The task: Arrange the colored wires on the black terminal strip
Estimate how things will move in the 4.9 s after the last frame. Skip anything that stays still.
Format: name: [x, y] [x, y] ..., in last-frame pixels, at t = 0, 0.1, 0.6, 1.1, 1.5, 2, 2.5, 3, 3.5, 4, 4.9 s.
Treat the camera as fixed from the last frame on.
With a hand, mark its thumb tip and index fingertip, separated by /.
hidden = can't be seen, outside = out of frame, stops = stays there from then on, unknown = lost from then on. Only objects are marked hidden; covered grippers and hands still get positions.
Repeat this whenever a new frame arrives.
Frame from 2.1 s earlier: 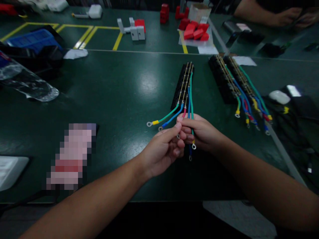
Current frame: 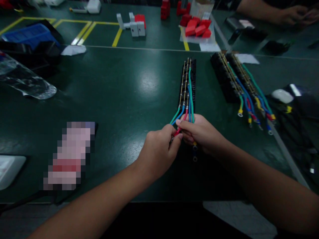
left hand: [182, 135]/[179, 139] [181, 136]/[178, 139] [180, 136]/[178, 138] [179, 136]/[177, 138] [180, 136]/[176, 138] [179, 135]/[177, 138] [182, 138]/[179, 138] stops

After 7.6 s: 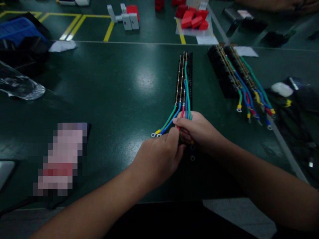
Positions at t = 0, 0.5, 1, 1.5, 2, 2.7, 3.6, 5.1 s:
left hand: [180, 146]/[179, 138] [180, 146]/[178, 138] [180, 146]/[178, 138] [179, 144]/[177, 139] [177, 139]/[175, 141] [176, 136]/[173, 139] [174, 134]/[174, 134] [177, 133]/[174, 137]

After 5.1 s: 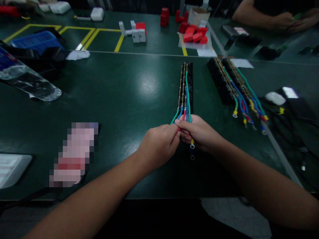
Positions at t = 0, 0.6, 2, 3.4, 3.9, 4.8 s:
left hand: [179, 134]/[176, 138] [179, 133]/[177, 138] [181, 128]/[184, 133] [181, 128]/[181, 135] [181, 128]/[183, 134] [182, 130]/[185, 137]

